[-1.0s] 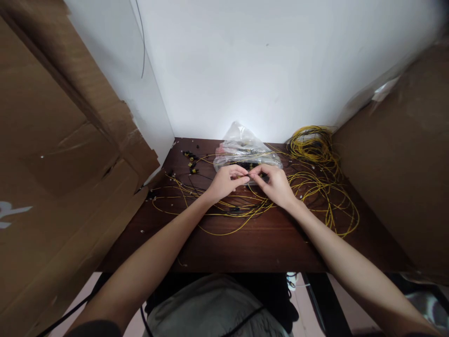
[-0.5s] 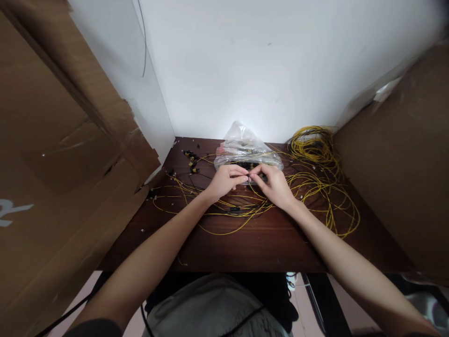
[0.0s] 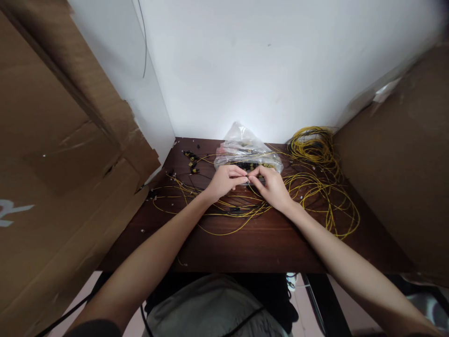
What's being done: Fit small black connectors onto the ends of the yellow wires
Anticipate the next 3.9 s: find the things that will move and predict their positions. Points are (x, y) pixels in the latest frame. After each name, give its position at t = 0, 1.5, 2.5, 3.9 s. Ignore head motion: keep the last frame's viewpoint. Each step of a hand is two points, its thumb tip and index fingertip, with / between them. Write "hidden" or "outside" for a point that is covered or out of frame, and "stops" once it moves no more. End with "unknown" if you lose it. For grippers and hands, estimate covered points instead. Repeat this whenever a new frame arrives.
left hand: (249, 179)/(247, 176) (244, 176)/(249, 173) (240, 175)/(246, 173) (240, 174)/(245, 170)

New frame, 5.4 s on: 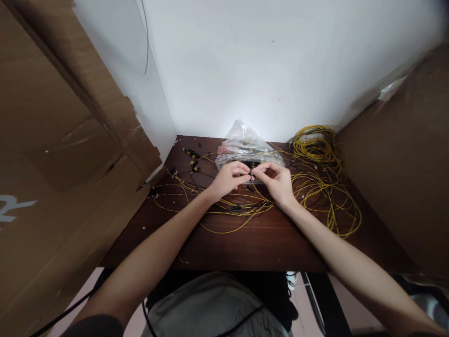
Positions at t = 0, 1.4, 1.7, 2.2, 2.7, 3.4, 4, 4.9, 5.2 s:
left hand: (252, 178)/(250, 173) (250, 179)/(247, 175) (250, 180)/(247, 175) (250, 180)/(241, 179) (250, 180)/(245, 178) (248, 179)/(242, 180) (244, 180)/(240, 183) (248, 180)/(241, 175) (248, 176)/(245, 174)
right hand: (253, 171)/(255, 172) (250, 175)/(250, 176) (250, 175)/(251, 177) (250, 176)/(251, 178) (252, 176)/(251, 177) (251, 176)/(251, 176) (248, 176)/(248, 179) (249, 176)/(250, 178) (249, 174)/(251, 175)

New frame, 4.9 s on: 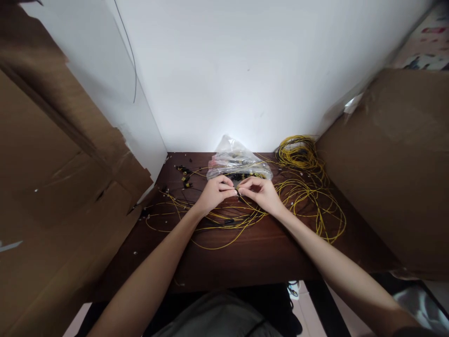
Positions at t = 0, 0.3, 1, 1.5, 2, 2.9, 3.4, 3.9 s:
left hand: (239, 193)/(233, 189) (239, 190)/(236, 188) (237, 190)/(236, 189) (237, 189)/(236, 189) (237, 186)/(238, 178) (234, 188)/(239, 185) (239, 190)/(239, 186) (239, 192)/(239, 189)
right hand: (239, 190)/(241, 192) (239, 188)/(241, 188) (238, 190)/(240, 189) (237, 189)/(238, 189) (244, 182)/(240, 181) (241, 186)/(238, 183) (241, 186)/(239, 184) (243, 187)/(239, 187)

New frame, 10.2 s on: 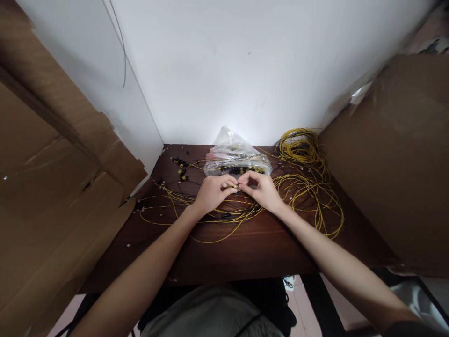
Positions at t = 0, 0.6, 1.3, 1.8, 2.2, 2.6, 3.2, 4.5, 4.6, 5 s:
thin yellow wire: (246, 198) (245, 198) (245, 199) (245, 199) (245, 199) (245, 198) (244, 197) (244, 198) (244, 198) (242, 188)
left hand: (236, 190)/(238, 187) (238, 191)/(238, 187) (239, 192)/(240, 183) (239, 189)/(239, 187) (239, 186)/(238, 184) (238, 187)/(241, 179) (236, 186)/(241, 175) (237, 184)/(238, 184) stops

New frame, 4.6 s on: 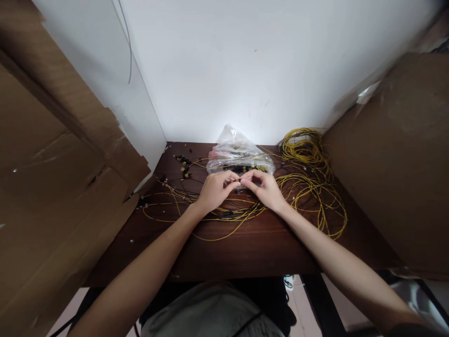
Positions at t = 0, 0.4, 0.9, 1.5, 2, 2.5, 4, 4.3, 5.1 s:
thin yellow wire: (247, 197) (245, 187) (236, 183) (249, 162) (284, 141) (291, 150) (264, 155) (265, 155) (257, 152)
left hand: (240, 183)/(240, 182) (240, 180)/(239, 179) (232, 172)/(239, 168) (213, 160)/(215, 163) (181, 154)/(182, 156) (182, 158)/(182, 162) (212, 164)/(214, 165) (209, 163)/(213, 163) (206, 160)/(209, 165)
right hand: (240, 181)/(240, 181) (242, 179)/(239, 177) (240, 183)/(237, 187) (258, 164)/(254, 169) (344, 132)/(346, 138) (359, 141)/(365, 140) (221, 165)/(220, 162) (214, 161)/(211, 161) (271, 149)/(269, 152)

